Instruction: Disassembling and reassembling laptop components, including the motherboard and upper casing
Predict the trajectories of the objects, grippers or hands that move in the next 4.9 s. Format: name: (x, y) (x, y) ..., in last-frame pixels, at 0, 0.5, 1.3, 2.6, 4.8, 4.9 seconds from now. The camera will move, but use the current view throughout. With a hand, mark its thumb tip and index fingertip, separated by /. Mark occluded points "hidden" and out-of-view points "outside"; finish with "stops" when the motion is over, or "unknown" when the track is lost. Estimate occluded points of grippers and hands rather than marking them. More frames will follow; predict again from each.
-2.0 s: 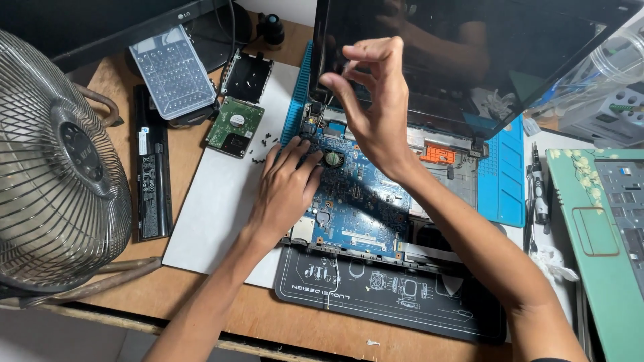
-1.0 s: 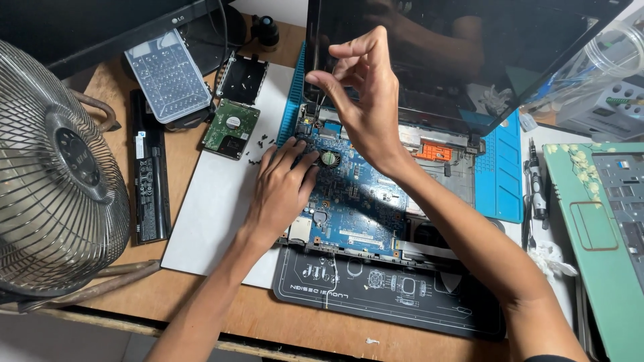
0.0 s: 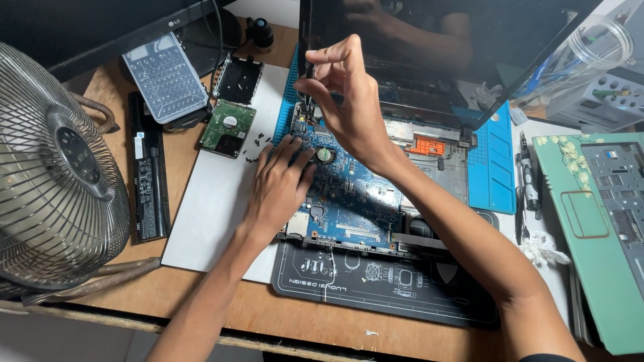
black precision screwdriver with blue cap: (309, 86) (311, 90) (491, 141) (492, 202) hidden hidden
mint green floral laptop upper casing: (604, 219) (604, 219) (604, 219) (604, 219) (601, 281) (539, 269)
left hand: (314, 167)/(312, 149) (314, 167)/(312, 150) (329, 174)/(326, 159) (421, 186)/(427, 182) (444, 241)/(454, 221) (410, 239)/(416, 224)
right hand: (299, 82)/(318, 62) (302, 91)/(320, 64) (481, 142)/(477, 142) (495, 230)/(493, 217) unknown

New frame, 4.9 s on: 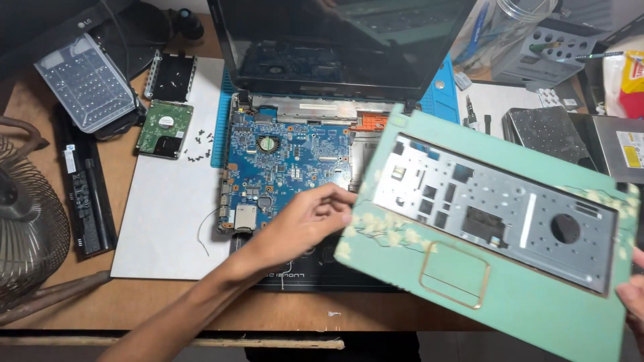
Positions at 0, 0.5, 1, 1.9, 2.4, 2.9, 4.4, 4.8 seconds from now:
mint green floral laptop upper casing: (488, 229) (325, 180) (317, 172) (323, 164) (325, 164) (321, 168) (316, 169) (316, 171)
left hand: (349, 217)/(358, 201) (212, 195)/(220, 184) (212, 192)/(218, 182) (213, 192)/(219, 175) (219, 197)/(223, 180) (246, 140)/(235, 118) (239, 235)/(243, 227) (234, 240)/(238, 229)
right hand: (607, 280)/(613, 249) (441, 194)/(439, 167) (424, 182)/(424, 157) (420, 170)/(426, 140) (419, 170)/(422, 141) (410, 164)/(420, 139) (270, 171)/(271, 156) (258, 243)/(257, 228)

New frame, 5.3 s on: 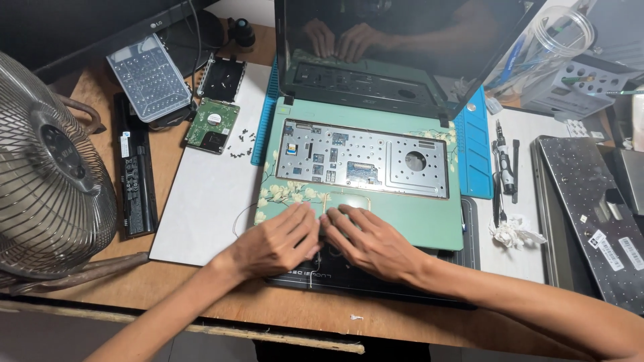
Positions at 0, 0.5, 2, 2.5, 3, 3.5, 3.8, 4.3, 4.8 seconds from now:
black precision screwdriver with blue cap: hidden (462, 212) (462, 212) (462, 212) (462, 212) (462, 212) (466, 199) (522, 148) (452, 69)
left hand: (319, 243)/(313, 225) (388, 248)/(387, 231) (453, 157)/(458, 142) (439, 145)/(451, 134) (389, 140)/(399, 130) (387, 142)/(394, 130) (386, 144)/(393, 130) (384, 146)/(394, 128) (382, 142)/(391, 108)
right hand: (331, 235)/(329, 221) (396, 244)/(397, 239) (441, 192)/(449, 172) (445, 158)/(446, 141) (444, 145)/(443, 130) (471, 192)/(469, 178) (463, 211)/(466, 185) (533, 155)/(533, 146) (452, 70)/(456, 57)

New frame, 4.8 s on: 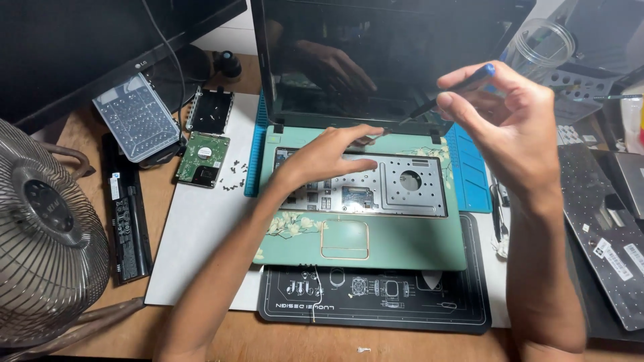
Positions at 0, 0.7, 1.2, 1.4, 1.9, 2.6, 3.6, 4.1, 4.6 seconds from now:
black precision screwdriver with blue cap: (439, 102) (419, 92) (418, 97) (416, 98) (413, 102) (443, 83) (444, 84) (437, 88) (371, 154)
left hand: (376, 167)/(382, 132) (370, 132)/(371, 122) (367, 129)/(364, 132) (366, 130)/(364, 132) (368, 125)/(367, 130) (351, 111)/(350, 111) (350, 115)/(351, 119) (354, 124)/(351, 127) (337, 182)/(306, 163)
right hand: (438, 99)/(442, 86) (430, 81)/(431, 72) (421, 90)/(425, 81) (417, 93)/(422, 85) (411, 97)/(419, 89) (472, 71)/(476, 65) (475, 71)/(481, 65) (459, 74)/(513, 50) (375, 159)/(397, 124)

